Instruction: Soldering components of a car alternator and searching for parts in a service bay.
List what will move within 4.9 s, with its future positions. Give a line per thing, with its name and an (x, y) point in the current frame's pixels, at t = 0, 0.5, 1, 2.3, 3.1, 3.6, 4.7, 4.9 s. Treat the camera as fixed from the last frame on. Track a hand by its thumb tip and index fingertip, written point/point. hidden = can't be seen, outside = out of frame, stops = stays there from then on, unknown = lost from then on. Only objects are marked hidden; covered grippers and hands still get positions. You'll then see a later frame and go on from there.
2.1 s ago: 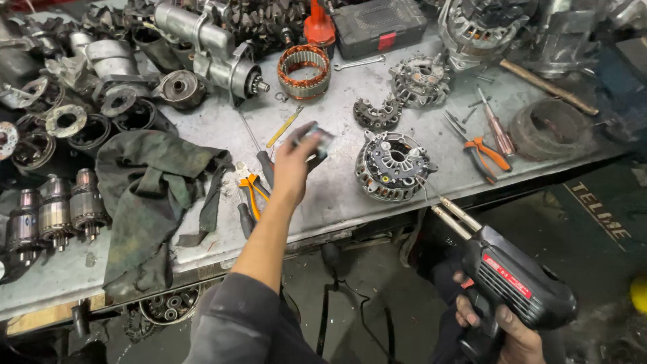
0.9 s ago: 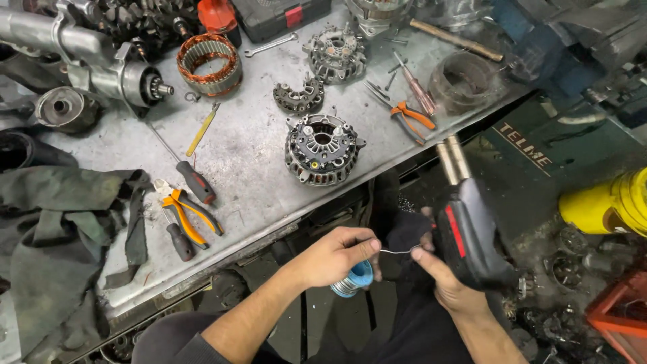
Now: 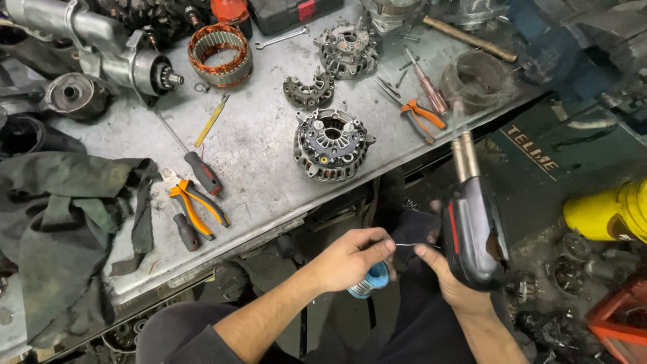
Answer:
black soldering gun: (474, 235) (492, 226) (482, 229) (447, 231) (440, 230) (441, 228) stops
blue spool of solder wire: (369, 279) (336, 223) (292, 180) (295, 195) (300, 198) stops
alternator housing with black rectifier: (332, 146) (332, 146) (330, 149) (320, 140) (308, 141) stops
left hand: (393, 244)/(393, 259) (351, 214)/(348, 202) (314, 177)/(286, 181) (284, 166)/(293, 160) (288, 176)/(303, 165) (287, 174)/(301, 163) (291, 175)/(305, 162) (292, 175)/(304, 162)
right hand: (416, 249)/(448, 205) (435, 236)/(472, 196) (436, 244)/(462, 203) (429, 268)/(412, 234) (427, 267)/(410, 225) (428, 265)/(411, 224) (420, 256)/(402, 226) (416, 256)/(404, 227)

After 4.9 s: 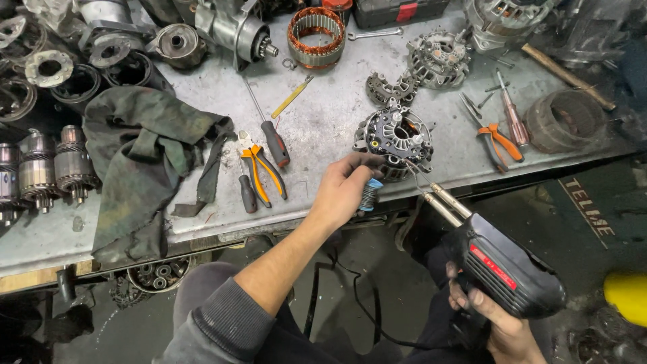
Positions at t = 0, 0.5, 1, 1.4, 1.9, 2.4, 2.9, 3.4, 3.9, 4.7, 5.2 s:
left hand: (367, 171)/(381, 162) (371, 173)/(377, 161) (375, 180)/(383, 158) (377, 182)/(386, 162) (380, 184)/(389, 160) (384, 187)/(393, 162) (384, 188)/(393, 163) (386, 188)/(396, 164) (387, 190)/(394, 165) (386, 187)/(396, 162) (387, 185)/(396, 160)
right hand: (471, 293)/(461, 259) (476, 292)/(467, 258) (474, 298)/(468, 257) (475, 296)/(467, 258) (476, 299)/(459, 271) (483, 299)/(471, 256) (485, 305)/(474, 260) (487, 304)/(473, 261) (485, 301)/(477, 252) (486, 300)/(471, 258) (487, 298)/(469, 259)

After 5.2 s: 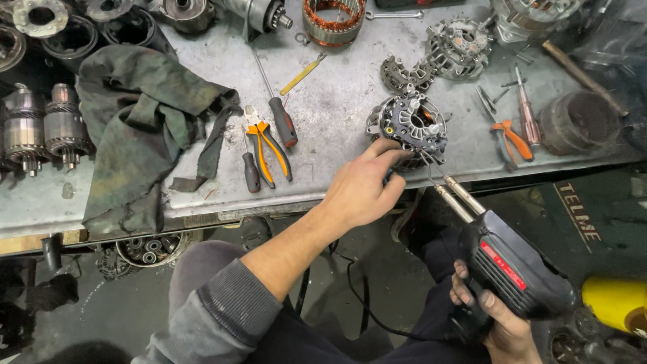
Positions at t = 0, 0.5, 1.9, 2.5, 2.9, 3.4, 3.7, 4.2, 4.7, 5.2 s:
left hand: (398, 178)/(408, 153) (398, 179)/(406, 152) (384, 162)/(389, 155) (386, 164)/(390, 157) stops
right hand: (486, 296)/(469, 257) (491, 298)/(483, 248) (487, 301)/(479, 254) (488, 303)/(481, 252) (485, 304)/(474, 255) (482, 304)/(477, 253) (484, 304)/(476, 256) stops

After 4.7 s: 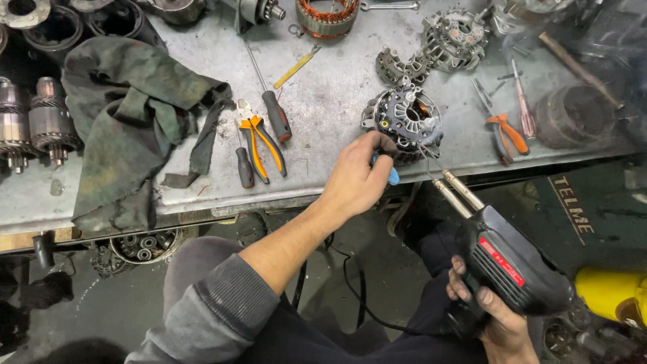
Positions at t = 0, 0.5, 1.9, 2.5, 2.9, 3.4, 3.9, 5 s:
black soldering gun: (512, 262) (510, 262) (506, 261) (515, 265) (522, 266) (536, 267) (553, 267) (559, 269)
blue spool of solder wire: (391, 176) (392, 177) (391, 176) (332, 147) (318, 144) (325, 142) (315, 161) hidden
alternator housing with black rectifier: (403, 123) (403, 123) (403, 123) (403, 123) (403, 123) (403, 123) (421, 124) (437, 120)
left hand: (384, 158)/(388, 149) (385, 159)/(388, 151) (386, 158)/(388, 150) (334, 129)/(334, 123) (325, 138)/(317, 131) (331, 148)/(320, 138) (418, 160)/(382, 97) (356, 143)/(324, 112)
right hand: (486, 294)/(476, 245) (482, 291)/(473, 244) (480, 290)/(467, 244) (493, 294)/(472, 244) (503, 299)/(476, 255) (517, 296)/(492, 247) (530, 298)/(503, 254) (564, 296)/(521, 248)

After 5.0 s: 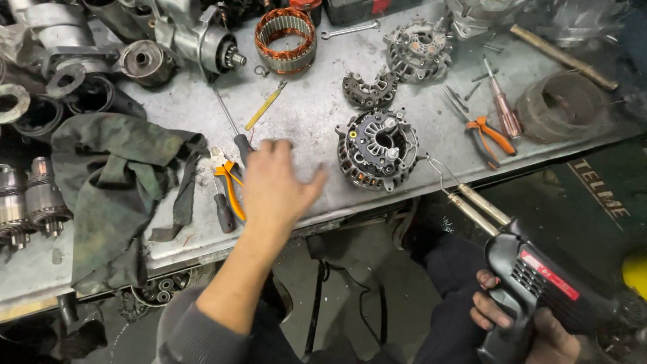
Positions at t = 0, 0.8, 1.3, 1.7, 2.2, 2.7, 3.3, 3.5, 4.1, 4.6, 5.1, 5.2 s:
black soldering gun: (546, 284) (536, 280) (538, 279) (545, 284) (502, 283) (500, 306) (549, 303) (568, 304) (555, 291) (515, 287) (514, 275) (516, 275)
blue spool of solder wire: hidden (335, 194) (316, 176) (361, 216) (400, 272) (399, 271) (391, 291) (374, 288) (359, 269) (316, 204) stops
left hand: (323, 172)/(289, 146) (336, 203)/(333, 157) (311, 162)/(320, 148) (376, 230)/(372, 212) (403, 289)/(413, 266) (403, 298)/(418, 262) (388, 318)/(427, 279) (396, 302)/(407, 288) (378, 260)/(397, 241) (334, 196)/(330, 183) (323, 183)/(326, 186) (322, 182)/(327, 186)
right hand: (551, 314)/(507, 262) (551, 314)/(501, 260) (551, 315)/(499, 262) (502, 308)/(493, 260) (433, 291)/(467, 245) (440, 292)/(468, 259) (476, 281)/(522, 257) (489, 279)/(540, 256) (490, 275)/(536, 248) (487, 323)/(468, 278) (486, 310)/(470, 269) (487, 309)/(470, 268)

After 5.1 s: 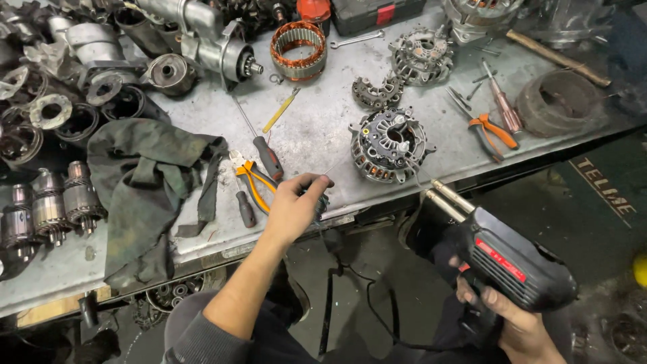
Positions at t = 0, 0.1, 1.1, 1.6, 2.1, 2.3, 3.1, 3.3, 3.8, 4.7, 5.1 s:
black soldering gun: (514, 260) (515, 259) (451, 243) (473, 231) (489, 230) (477, 232) (539, 232) (520, 230) (511, 243) (495, 242) (488, 235)
blue spool of solder wire: (317, 203) (318, 203) (387, 218) (313, 199) (373, 220) (401, 234) (293, 202) (308, 199) (317, 199) (312, 187) (312, 189)
left hand: (324, 181)/(327, 184) (322, 181)/(328, 185) (363, 189)/(375, 197) (309, 168)/(316, 168) (357, 179)/(370, 180) (386, 188)/(397, 192) (296, 178)/(296, 178) (325, 193)/(321, 190) (337, 191)/(334, 188) (330, 180)/(322, 182) (332, 183)/(324, 186)
right hand: (487, 296)/(471, 257) (488, 295)/(470, 256) (399, 256)/(430, 216) (440, 260)/(431, 226) (425, 267)/(445, 201) (411, 265)/(436, 210) (487, 246)/(508, 205) (467, 248)/(497, 213) (498, 275)/(462, 226) (474, 268)/(460, 233) (469, 262)/(456, 225)

